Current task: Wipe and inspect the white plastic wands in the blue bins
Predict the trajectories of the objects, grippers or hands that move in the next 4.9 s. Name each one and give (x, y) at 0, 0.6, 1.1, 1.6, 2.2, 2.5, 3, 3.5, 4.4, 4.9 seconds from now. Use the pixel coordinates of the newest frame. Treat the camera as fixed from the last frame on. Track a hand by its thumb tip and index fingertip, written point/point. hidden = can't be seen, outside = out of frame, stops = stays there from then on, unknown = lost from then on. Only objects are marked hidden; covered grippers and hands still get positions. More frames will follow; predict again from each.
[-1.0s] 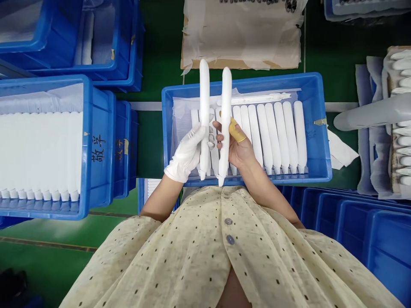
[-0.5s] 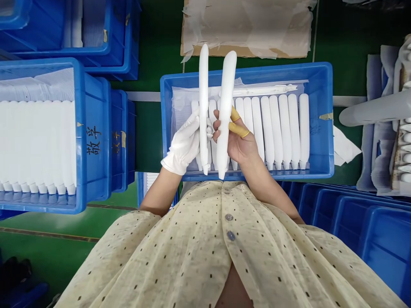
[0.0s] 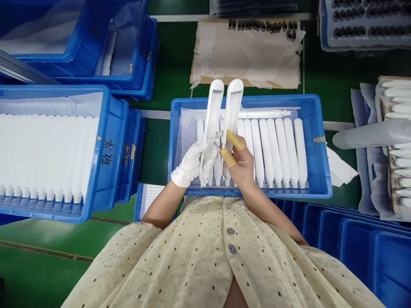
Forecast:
white plastic wand: (211, 133) (218, 148) (214, 147) (187, 147) (185, 152) (183, 155) (181, 160) stops
white plastic wand: (231, 128) (270, 71) (260, 104) (231, 148) (209, 143) (203, 145) (212, 151) (201, 156) (190, 154) (190, 154)
white plastic wand: (200, 150) (200, 150) (200, 150) (200, 150) (200, 150) (200, 150) (200, 150) (200, 150) (192, 158) (168, 139)
white plastic wand: (207, 155) (207, 155) (207, 155) (207, 155) (207, 155) (207, 155) (207, 155) (207, 155) (194, 160) (162, 142)
left hand: (213, 139)/(223, 144) (216, 150)/(235, 153) (210, 149)/(220, 141) (196, 149)/(193, 134) (194, 115)/(200, 114) (176, 113)/(195, 120) (181, 123)/(184, 117) (199, 138)/(201, 126) (207, 135)/(199, 113) (174, 86)/(184, 71)
right hand: (222, 150)/(227, 133) (238, 112)/(260, 89) (246, 103)/(259, 99) (227, 143)/(229, 131) (215, 161)/(206, 149) (210, 166)/(200, 153) (203, 143)/(205, 138) (194, 159)/(198, 145) (195, 110)/(196, 116) (204, 175)/(197, 164)

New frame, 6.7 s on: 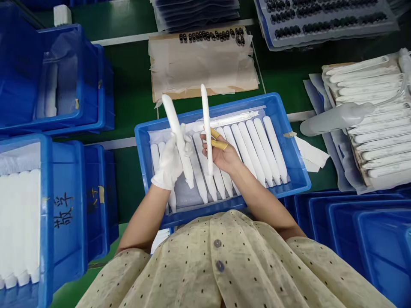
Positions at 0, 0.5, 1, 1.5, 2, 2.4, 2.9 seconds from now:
white plastic wand: (178, 141) (190, 138) (185, 138) (179, 139) (156, 137) (159, 155) (186, 169)
white plastic wand: (207, 133) (201, 131) (198, 137) (186, 141) (183, 143) (184, 144) hidden
left hand: (175, 131)/(187, 129) (195, 139)/(196, 129) (184, 137)/(195, 130) (183, 135)/(187, 136) (169, 134)/(184, 123) (152, 135)/(171, 137) (182, 165)/(196, 149)
right hand: (209, 141)/(206, 130) (205, 138)/(203, 137) (203, 137)/(203, 133) (196, 154)/(196, 135) (199, 157)/(191, 146) (197, 152)/(203, 141) (180, 128)/(202, 108)

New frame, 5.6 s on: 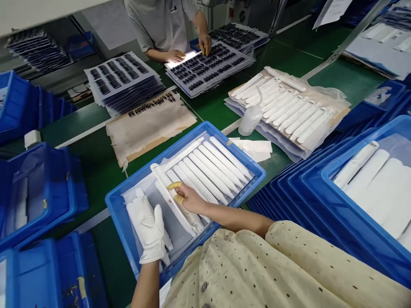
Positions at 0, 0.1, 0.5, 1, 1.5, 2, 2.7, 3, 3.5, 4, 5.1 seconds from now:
white plastic wand: (173, 199) (166, 208) (168, 204) (164, 212) (164, 211) (158, 215) (156, 217) (151, 225) (153, 221) stops
white wiping cloth: (254, 149) (254, 149) (248, 149) (229, 138) (174, 183) (167, 187) (161, 181) (177, 162) (158, 184) (155, 186) (152, 190)
left hand: (164, 201)/(154, 189) (160, 198)/(158, 187) (178, 189)/(184, 186) (174, 196)/(184, 195) (172, 203)/(178, 195) (168, 204)/(177, 208) (168, 204)/(175, 219) (159, 206)/(171, 209) (161, 206)/(171, 201) (160, 207)/(170, 205) (161, 206)/(169, 199)
right hand: (174, 201)/(166, 191) (172, 207)/(161, 203) (240, 137)/(243, 139) (229, 149)/(234, 146) (161, 178)/(171, 182) (156, 181)/(164, 184) (156, 176)/(163, 185) (167, 171)/(171, 154) (151, 189)/(153, 177) (148, 190)/(150, 180) (147, 191)/(150, 183)

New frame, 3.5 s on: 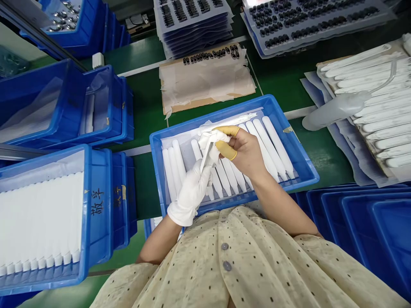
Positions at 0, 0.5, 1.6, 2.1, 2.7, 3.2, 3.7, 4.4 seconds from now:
white plastic wand: (202, 174) (201, 174) (200, 174) (203, 174) (186, 169) (156, 157) (168, 157) (188, 172)
white wiping cloth: (213, 142) (213, 143) (212, 145) (212, 145) (300, 150) (307, 149) stops
left hand: (210, 164)/(214, 164) (209, 164)/(213, 167) (208, 164)/(212, 161) (212, 165)/(216, 172) (184, 143)/(203, 150) (151, 136)/(170, 124) (154, 132)/(172, 125) (182, 143)/(182, 140)
right hand: (213, 144)/(212, 133) (213, 143)/(211, 135) (214, 143)/(211, 138) (214, 141)/(210, 138) (289, 143)/(301, 129) (186, 206)/(187, 194) (189, 203)/(189, 181) (195, 195)/(195, 177)

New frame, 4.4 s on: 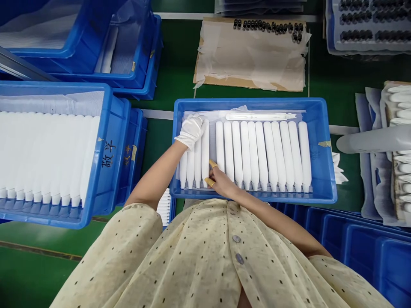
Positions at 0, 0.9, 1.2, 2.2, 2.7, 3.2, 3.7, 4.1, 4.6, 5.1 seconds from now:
white plastic wand: (220, 154) (220, 154) (212, 137) (216, 135) (223, 120) (229, 128) (225, 127) (222, 128) (207, 116) (216, 153)
white plastic wand: (229, 155) (229, 156) (223, 135) (228, 132) (239, 121) (240, 132) (237, 130) (236, 130) (234, 135) (251, 147)
left hand: (206, 122)/(205, 119) (224, 130)/(217, 115) (221, 107)/(230, 101) (219, 83)/(231, 89) (244, 124)/(241, 120) (232, 128)/(232, 129) (221, 125)/(228, 129) (228, 133)/(236, 133) (222, 115)/(228, 109) (225, 146)/(218, 132)
right hand: (205, 179)/(208, 161) (219, 109)/(215, 116) (244, 152)/(222, 143) (228, 189)/(221, 184) (243, 140)/(251, 118) (244, 141)/(239, 129) (241, 143)/(240, 126) (235, 149)/(237, 132) (238, 153)/(239, 138) (252, 154)/(255, 142)

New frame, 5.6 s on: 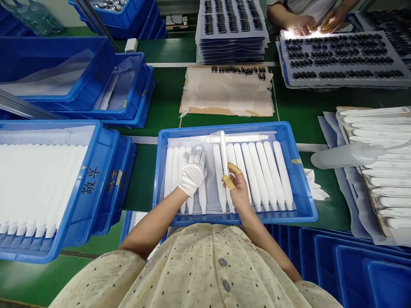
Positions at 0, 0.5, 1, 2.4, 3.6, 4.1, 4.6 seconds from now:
white plastic wand: (225, 167) (216, 174) (215, 187) (229, 170) (230, 181) (212, 160) (204, 178)
white wiping cloth: (316, 186) (316, 186) (311, 182) (251, 152) (260, 145) (305, 183) (305, 183)
left hand: (204, 169)/(203, 153) (221, 159)/(224, 159) (238, 174)/(233, 182) (240, 180)/(235, 179) (216, 230)/(220, 213) (214, 218)/(220, 195) (199, 166)/(201, 160)
right hand: (224, 176)/(227, 165) (215, 187)/(213, 172) (305, 176)/(310, 180) (278, 140)/(251, 150) (262, 145)/(257, 139) (268, 171)/(270, 154) (204, 188)/(208, 170)

